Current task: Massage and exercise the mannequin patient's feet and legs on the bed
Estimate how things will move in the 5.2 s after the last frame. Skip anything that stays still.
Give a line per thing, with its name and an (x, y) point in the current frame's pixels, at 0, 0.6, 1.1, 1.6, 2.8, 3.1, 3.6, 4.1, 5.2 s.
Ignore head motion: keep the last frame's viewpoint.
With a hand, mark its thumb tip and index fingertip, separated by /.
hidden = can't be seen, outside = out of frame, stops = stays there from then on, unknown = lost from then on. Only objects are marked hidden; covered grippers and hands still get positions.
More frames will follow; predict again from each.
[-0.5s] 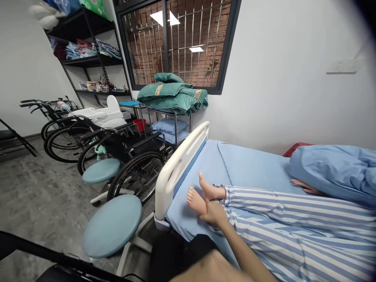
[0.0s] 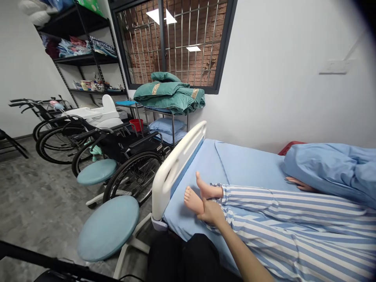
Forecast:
mannequin patient in striped pajamas: (303, 227) (328, 234) (332, 235) (331, 236) (329, 228) (316, 222) (309, 220) (304, 219) (308, 223)
right hand: (200, 218)/(203, 195) (199, 216)/(203, 203) (200, 217)/(203, 204) (200, 217)/(203, 204) (205, 193)/(207, 180) (197, 187)/(198, 177) (199, 193)/(201, 183) stops

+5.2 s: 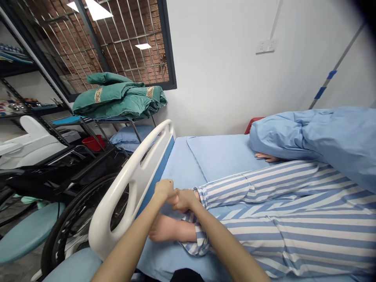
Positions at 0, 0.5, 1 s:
mannequin patient in striped pajamas: (285, 204) (276, 200) (269, 197)
left hand: (176, 188)/(171, 186) (157, 186)/(166, 188) (164, 184)/(160, 200)

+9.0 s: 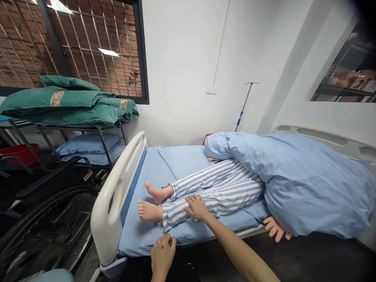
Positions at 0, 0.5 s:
left hand: (170, 238)/(171, 242) (165, 239)/(163, 237)

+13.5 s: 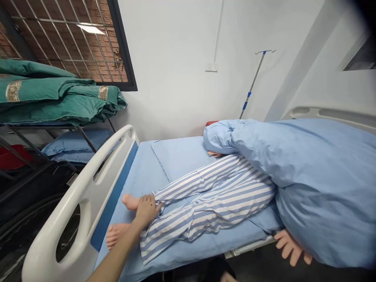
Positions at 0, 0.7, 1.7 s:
left hand: (161, 201)/(157, 195) (167, 177)/(169, 182) (224, 160)/(223, 164)
right hand: (202, 256)/(202, 262) (178, 173)/(178, 178) (229, 161)/(228, 165)

